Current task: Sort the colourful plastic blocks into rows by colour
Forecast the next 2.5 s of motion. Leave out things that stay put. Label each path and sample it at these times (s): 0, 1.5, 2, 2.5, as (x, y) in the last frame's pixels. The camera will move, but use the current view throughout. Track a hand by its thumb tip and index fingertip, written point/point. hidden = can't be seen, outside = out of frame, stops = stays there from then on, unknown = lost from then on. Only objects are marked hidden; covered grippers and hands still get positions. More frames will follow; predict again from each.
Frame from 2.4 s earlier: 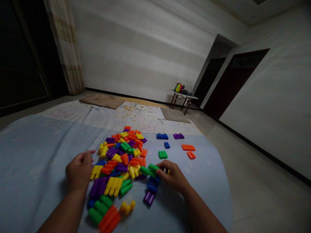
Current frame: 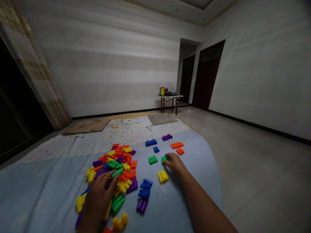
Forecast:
green three-peg block: (164, 159) (156, 168) stops
green two-peg block: (117, 173) (119, 175) (135, 179) (166, 154)
left hand: (119, 178)/(116, 172) (122, 178)/(120, 174) (136, 182)/(137, 178) (118, 175)/(120, 170)
right hand: (165, 160)/(165, 156) (159, 168)/(159, 168) (140, 183)/(136, 175) (166, 156)/(164, 153)

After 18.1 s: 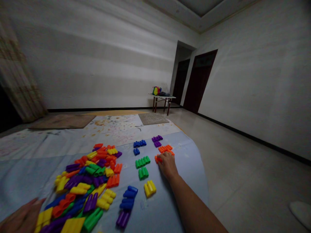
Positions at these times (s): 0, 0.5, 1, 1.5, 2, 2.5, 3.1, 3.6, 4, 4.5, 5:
blue two-peg block: (127, 204) (127, 204) (127, 204) (127, 204) (124, 205) (118, 207) (121, 203) (118, 190) (117, 196) (113, 195) (114, 180)
right hand: (159, 161)/(157, 158) (158, 161)/(156, 158) (157, 160)/(156, 159) (135, 190)/(137, 186) (128, 215)/(126, 196) (142, 173)/(139, 171) (147, 168)/(144, 168) (147, 168)/(145, 167) (145, 171)/(143, 170) (147, 168)/(145, 167) (153, 160)/(151, 160)

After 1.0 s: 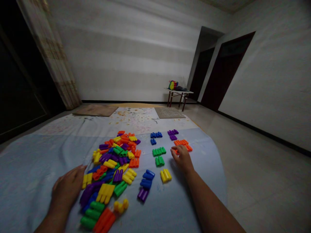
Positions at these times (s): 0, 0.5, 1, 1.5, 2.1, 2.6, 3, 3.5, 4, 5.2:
blue two-peg block: (146, 184) (146, 184) (143, 182) (139, 183) (141, 180) (139, 169) (138, 174) (135, 173) (135, 161) (146, 135)
left hand: (83, 169)/(86, 168) (86, 166)/(83, 170) (88, 169)/(80, 184) (102, 165)/(96, 173) (135, 182)/(146, 176) (135, 172)/(138, 169) (137, 169)/(135, 169) (134, 178)/(133, 168) (132, 165)/(135, 153) (143, 138)/(145, 133)
right hand: (173, 150)/(172, 149) (153, 172)/(155, 169) (147, 191)/(145, 176) (159, 160)/(157, 158) (163, 156)/(161, 155) (164, 156)/(161, 155) (162, 158)/(160, 157) (164, 156)/(161, 155) (170, 150)/(167, 149) (169, 150)/(166, 149)

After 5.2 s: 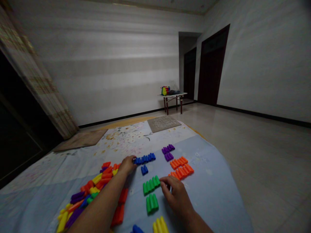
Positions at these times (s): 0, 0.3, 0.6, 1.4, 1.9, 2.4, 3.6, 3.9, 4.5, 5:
blue two-peg block: (137, 229) (137, 229) (137, 229) outside outside (135, 181) (140, 174) stops
purple two-peg block: outside outside outside outside outside outside outside outside (133, 218) (133, 218)
left hand: (135, 166)/(137, 158) (137, 165)/(138, 158) (136, 163)/(134, 158) outside/(140, 230) outside/(137, 231) (136, 187)/(137, 176) (139, 221)/(139, 210) outside (132, 232)/(133, 209) outside
right hand: (162, 184)/(159, 184) (163, 184)/(159, 184) (163, 185)/(159, 184) (162, 189)/(158, 187) (162, 189)/(158, 187) (162, 188)/(158, 186) (161, 189)/(158, 188) (161, 191)/(158, 189) stops

